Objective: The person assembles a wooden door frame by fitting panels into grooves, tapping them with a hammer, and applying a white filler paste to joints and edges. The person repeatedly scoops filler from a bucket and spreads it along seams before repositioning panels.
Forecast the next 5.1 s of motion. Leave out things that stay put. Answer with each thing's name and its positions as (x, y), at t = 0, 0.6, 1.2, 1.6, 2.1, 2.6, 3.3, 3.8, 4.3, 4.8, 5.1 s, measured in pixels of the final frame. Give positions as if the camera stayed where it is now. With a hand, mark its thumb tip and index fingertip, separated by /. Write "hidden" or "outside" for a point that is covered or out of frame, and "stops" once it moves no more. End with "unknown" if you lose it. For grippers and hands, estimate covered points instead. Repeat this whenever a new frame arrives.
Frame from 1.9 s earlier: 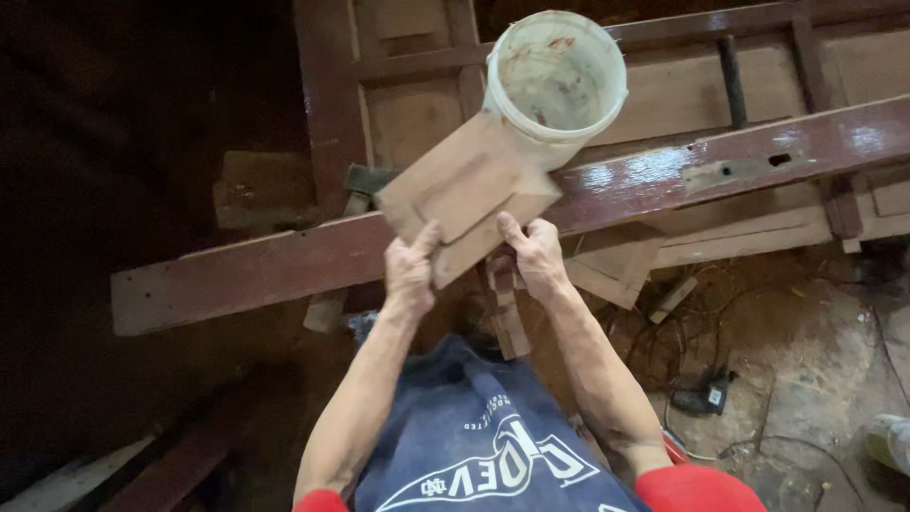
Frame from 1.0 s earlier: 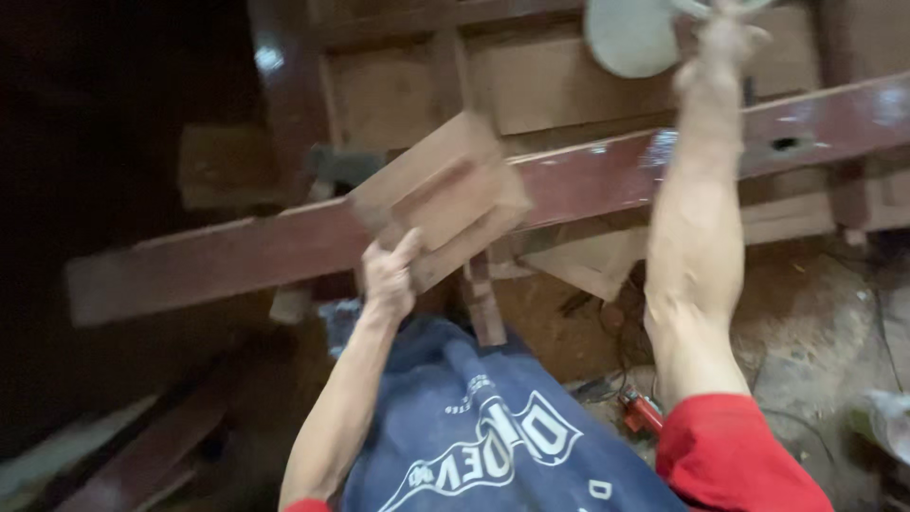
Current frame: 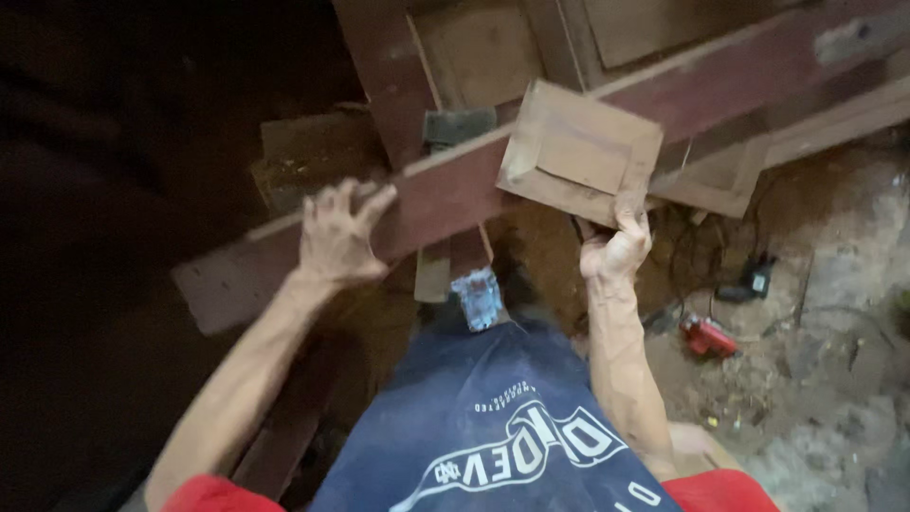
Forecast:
small square wooden panel with a reddish streak: (580, 154) (535, 203) (539, 278) (446, 250) (369, 212) (447, 186) (540, 260) (560, 278) stops
long maroon door stile with lock holes: (483, 178) (424, 59) (406, 61) stops
hatchet with a wooden handle: (446, 178) (446, 178) (446, 178) (446, 178) (462, 175) (628, 171) (680, 232) stops
left hand: (376, 260)/(390, 185) (326, 128)/(346, 40) (427, 169)/(417, 147) (412, 263)/(395, 245) (327, 225)/(329, 218) (388, 167)/(399, 165) (498, 216)/(499, 206) (506, 193)/(509, 183) (513, 226)/(512, 214) (537, 250)/(528, 242) (535, 254)/(522, 248)
right hand: (628, 193)/(634, 173) (594, 238)/(593, 222) (609, 285)/(600, 271) (530, 208)/(512, 213) (425, 180)/(460, 165) (614, 155)/(646, 148) (548, 282)/(561, 272) (563, 298)/(576, 289) stops

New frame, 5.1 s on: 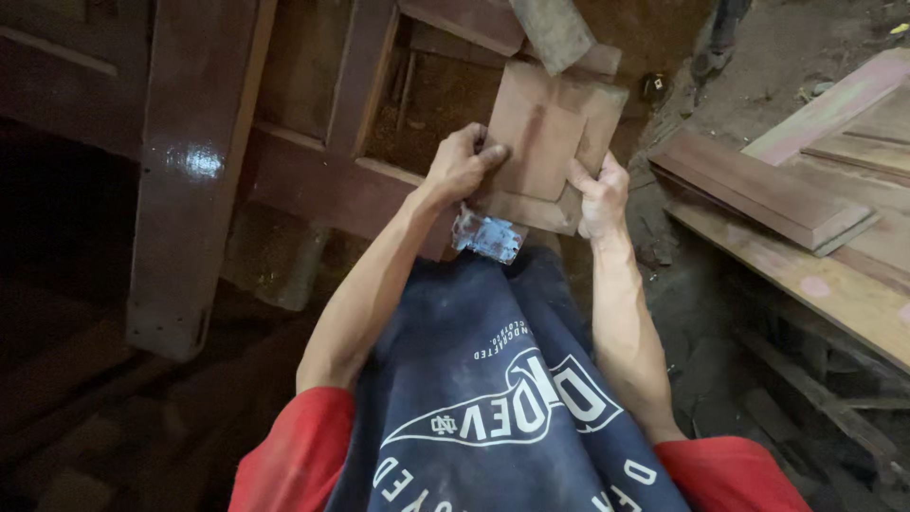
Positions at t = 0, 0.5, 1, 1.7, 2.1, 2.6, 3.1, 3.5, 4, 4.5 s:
hatchet with a wooden handle: (550, 28) (550, 28) (550, 28) (550, 28) (550, 28) (550, 28) (550, 28) outside (613, 89) (668, 251)
left hand: (503, 149)/(489, 154) (501, 146)/(497, 147) (467, 181)/(445, 199) (471, 178)/(440, 193) (471, 178)/(441, 183) (496, 159)/(476, 169) (494, 159)/(474, 162) (492, 142)/(480, 144) (487, 143)/(470, 119) (508, 173)/(511, 127)
right hand: (571, 164)/(575, 140) (569, 160)/(572, 139) (570, 155)/(576, 135) (568, 158)/(575, 139) (571, 154)/(578, 137) (622, 162)/(599, 148) (605, 133)/(581, 123) (546, 34)/outside (539, 199)/(546, 125) (599, 237)/(619, 214)

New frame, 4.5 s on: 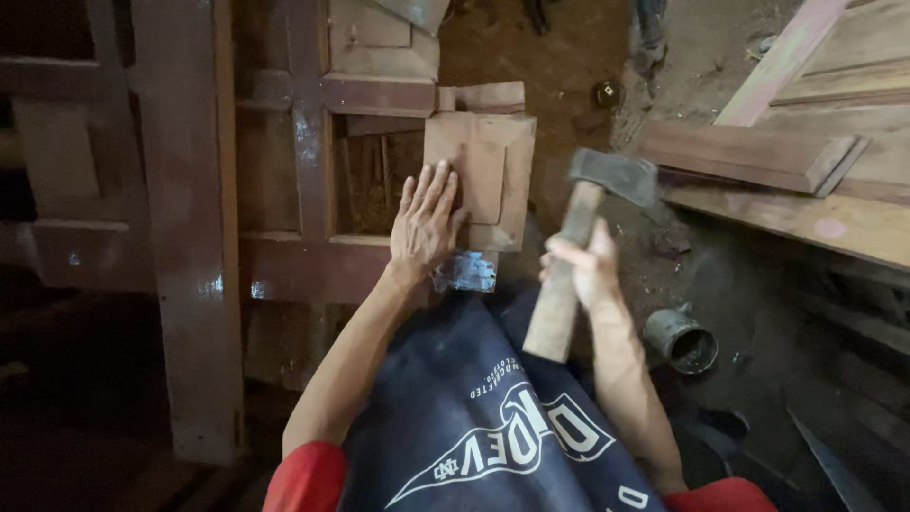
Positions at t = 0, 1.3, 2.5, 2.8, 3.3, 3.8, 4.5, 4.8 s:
small square wooden panel with a reddish streak: (478, 182) (460, 179) (385, 174) stops
hatchet with a wooden handle: (577, 235) (553, 244) (528, 259) (514, 252) (487, 251) (481, 245) (456, 244) (476, 246)
left hand: (462, 212)/(451, 173) (406, 204)/(394, 180) (330, 199)/(299, 184) (337, 199)/(295, 182) (346, 199)/(298, 184) (329, 198)/(300, 180) (333, 197)/(302, 182) (344, 200)/(301, 185)
right hand: (555, 242)/(571, 217) (537, 245)/(551, 222) (512, 251)/(523, 236) (503, 244)/(510, 227) (487, 234)/(482, 226) (478, 236)/(481, 222) (463, 236)/(469, 223) (469, 225)/(474, 214)

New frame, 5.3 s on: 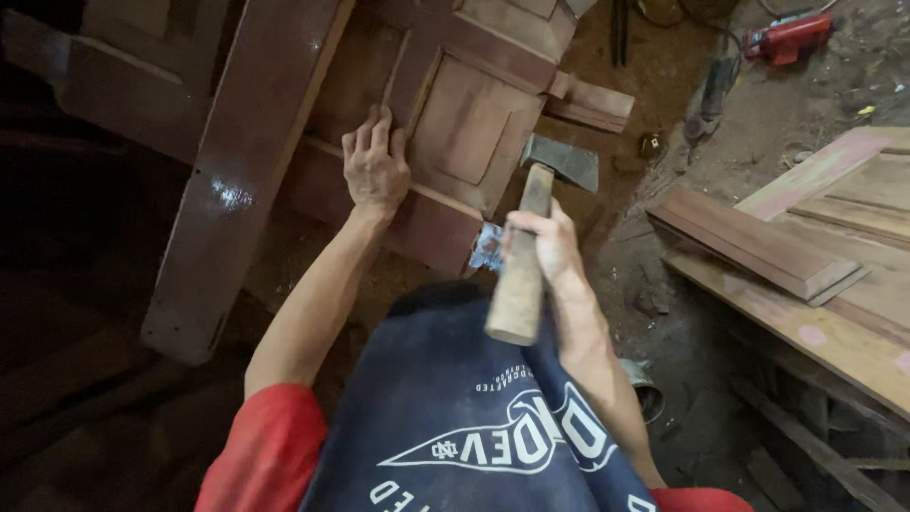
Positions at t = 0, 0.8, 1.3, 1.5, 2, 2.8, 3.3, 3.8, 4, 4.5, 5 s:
hatchet with a wooden handle: (532, 225) (514, 244) (505, 240) (530, 255) (512, 254) (584, 213) (735, 163) outside outside outside outside
left hand: (399, 136)/(386, 113) (394, 126)/(390, 109) (389, 125)/(385, 108) (392, 125)/(386, 113) (394, 131)/(390, 114) (414, 134)/(388, 108) (607, 49)/(582, 51) outside outside outside outside
right hand: (519, 220)/(523, 210) (505, 228)/(511, 218) (497, 221)/(506, 214) (508, 229)/(508, 230) (501, 238)/(500, 234) (580, 195)/(578, 190) (756, 141)/(746, 140) outside outside outside outside

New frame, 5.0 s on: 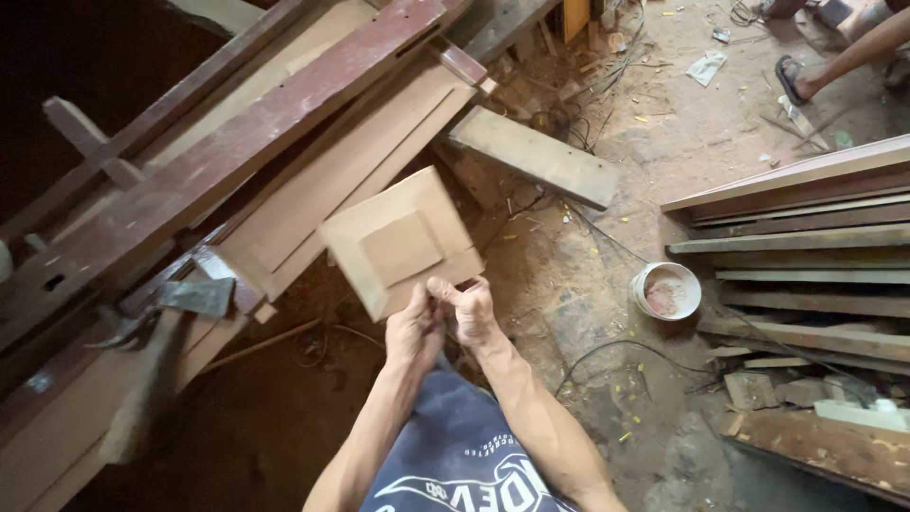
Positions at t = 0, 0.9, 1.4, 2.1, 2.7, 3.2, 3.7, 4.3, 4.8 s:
long maroon door stile with lock holes: (213, 164) (284, 140) (268, 125) (261, 122) stops
small square wooden panel with a gray smudge: (401, 242) (520, 1) (500, 2) outside (501, 10) (500, 1) (496, 14) (491, 30) (490, 24)
left hand: (416, 287)/(424, 286) (420, 73)/(382, 6) (416, 45)/outside (475, 53)/(452, 25) (465, 30)/outside (462, 16)/outside stops
right hand: (432, 280)/(429, 270) (539, 34)/(533, 36) (518, 39)/(511, 48) (513, 42)/(509, 50) (508, 49)/(502, 55) (507, 41)/(501, 48) (512, 53)/(505, 59) (514, 67)/(500, 71) (506, 60)/(492, 66)

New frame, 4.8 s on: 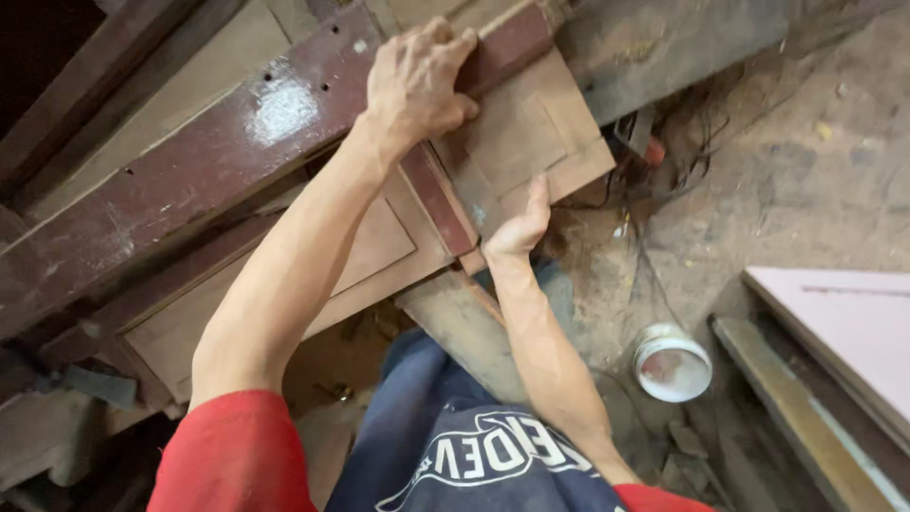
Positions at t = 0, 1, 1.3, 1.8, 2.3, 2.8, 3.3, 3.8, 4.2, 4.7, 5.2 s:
left hand: (472, 105)/(472, 31) (476, 105)/(475, 34) (479, 239)/(452, 186) (496, 237)/(466, 191) (453, 390)/(449, 380) (434, 444)/(428, 434) (387, 496)/(382, 489) outside/(382, 508) outside outside outside
right hand: (541, 182)/(527, 157) (654, 93)/(607, 88) (680, 129)/(635, 127) (593, 87)/(583, 87) (547, 295)/(550, 290) (459, 384)/(463, 377) (318, 498)/(322, 484) (282, 500)/(288, 491) (194, 500)/(202, 493) outside outside

